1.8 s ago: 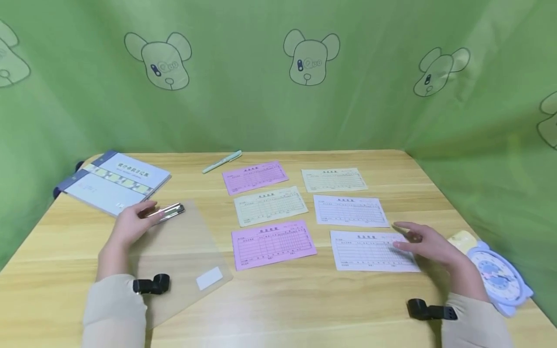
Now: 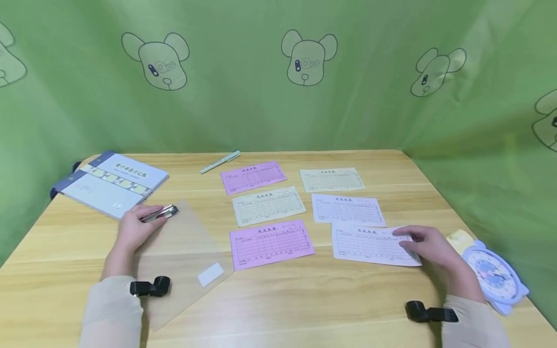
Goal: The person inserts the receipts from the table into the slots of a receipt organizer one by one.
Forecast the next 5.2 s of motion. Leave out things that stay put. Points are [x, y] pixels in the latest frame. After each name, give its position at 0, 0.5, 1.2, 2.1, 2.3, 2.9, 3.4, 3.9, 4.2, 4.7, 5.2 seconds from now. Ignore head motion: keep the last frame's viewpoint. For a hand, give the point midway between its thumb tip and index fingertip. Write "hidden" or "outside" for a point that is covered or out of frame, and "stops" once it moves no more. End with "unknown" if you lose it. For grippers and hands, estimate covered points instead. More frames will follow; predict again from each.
white receipt: [374, 245] [381, 242] [350, 212] [247, 220] [229, 227] [192, 240] [175, 246] [171, 241] stops
right hand: [408, 236] [420, 236] [391, 207] [292, 200] [276, 205] [240, 217] [223, 222] [214, 226] stops

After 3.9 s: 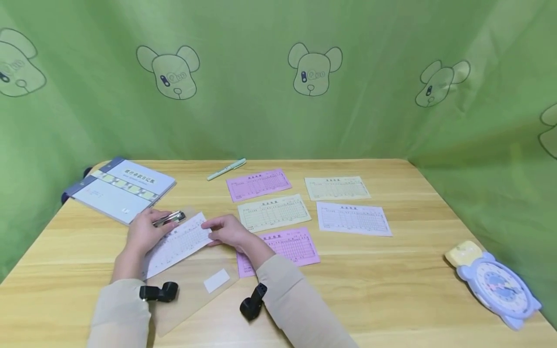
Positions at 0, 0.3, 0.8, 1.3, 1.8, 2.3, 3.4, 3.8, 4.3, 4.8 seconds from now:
white receipt: [178, 246] [177, 245] [176, 246] [175, 246] [175, 245] [175, 241] [171, 235] stops
right hand: [220, 232] [219, 231] [219, 232] [219, 232] [219, 231] [219, 228] [215, 225] [214, 222] [213, 220] [224, 217]

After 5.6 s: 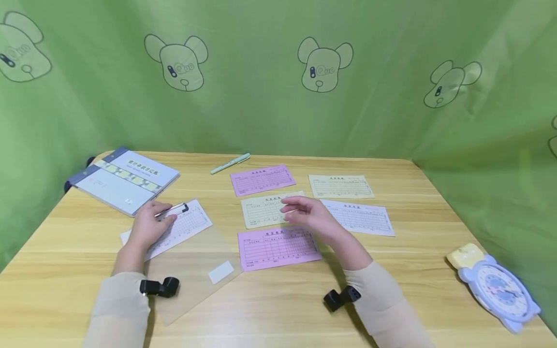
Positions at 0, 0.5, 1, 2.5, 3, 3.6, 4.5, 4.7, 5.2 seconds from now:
pink receipt: [278, 247] [278, 247] [280, 247] [280, 251] [281, 251] [286, 248] [232, 228] [222, 230] [198, 235]
right hand: [297, 209] [321, 220] [320, 234] [317, 235] [320, 235] [328, 228] [278, 215] [268, 215] [246, 224]

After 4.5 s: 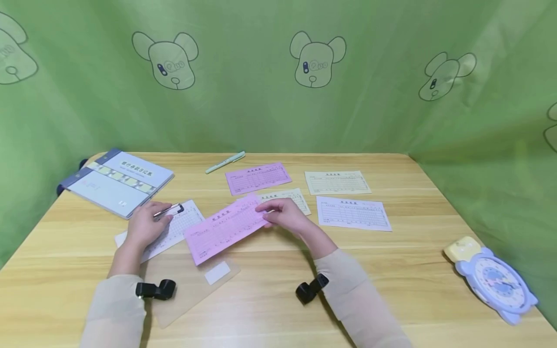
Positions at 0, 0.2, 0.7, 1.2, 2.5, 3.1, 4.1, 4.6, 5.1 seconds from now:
pink receipt: [226, 228] [216, 230] [192, 236] [180, 239] [175, 237] [175, 233] [171, 229] stops
right hand: [274, 214] [264, 214] [242, 223] [225, 225] [218, 225] [218, 223] [214, 218] [223, 221] [253, 211]

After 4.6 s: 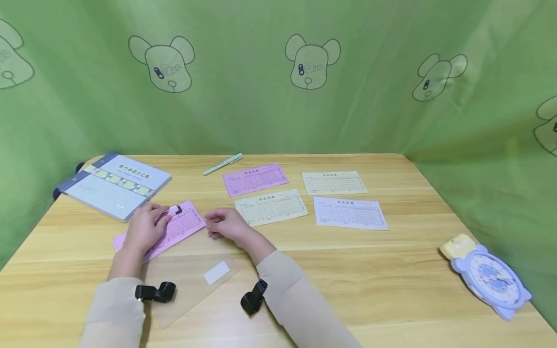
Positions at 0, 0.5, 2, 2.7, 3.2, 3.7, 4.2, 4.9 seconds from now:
white receipt: [350, 213] [350, 213] [350, 213] [350, 213] [350, 212] [352, 212] [354, 211] [357, 203]
right hand: [221, 222] [250, 212] [377, 193] [389, 205] [386, 208] [389, 206] [392, 212] [396, 205]

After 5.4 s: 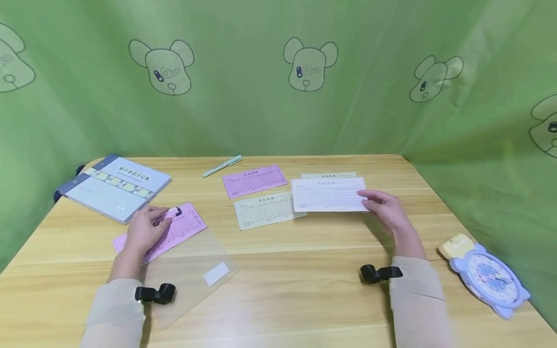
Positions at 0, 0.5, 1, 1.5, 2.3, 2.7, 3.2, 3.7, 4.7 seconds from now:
white receipt: [329, 194] [268, 200] [227, 220] [203, 234] [177, 240] [174, 240] [173, 237] [168, 229] [168, 229]
right hand: [370, 197] [314, 195] [274, 208] [251, 220] [222, 225] [220, 226] [217, 223] stops

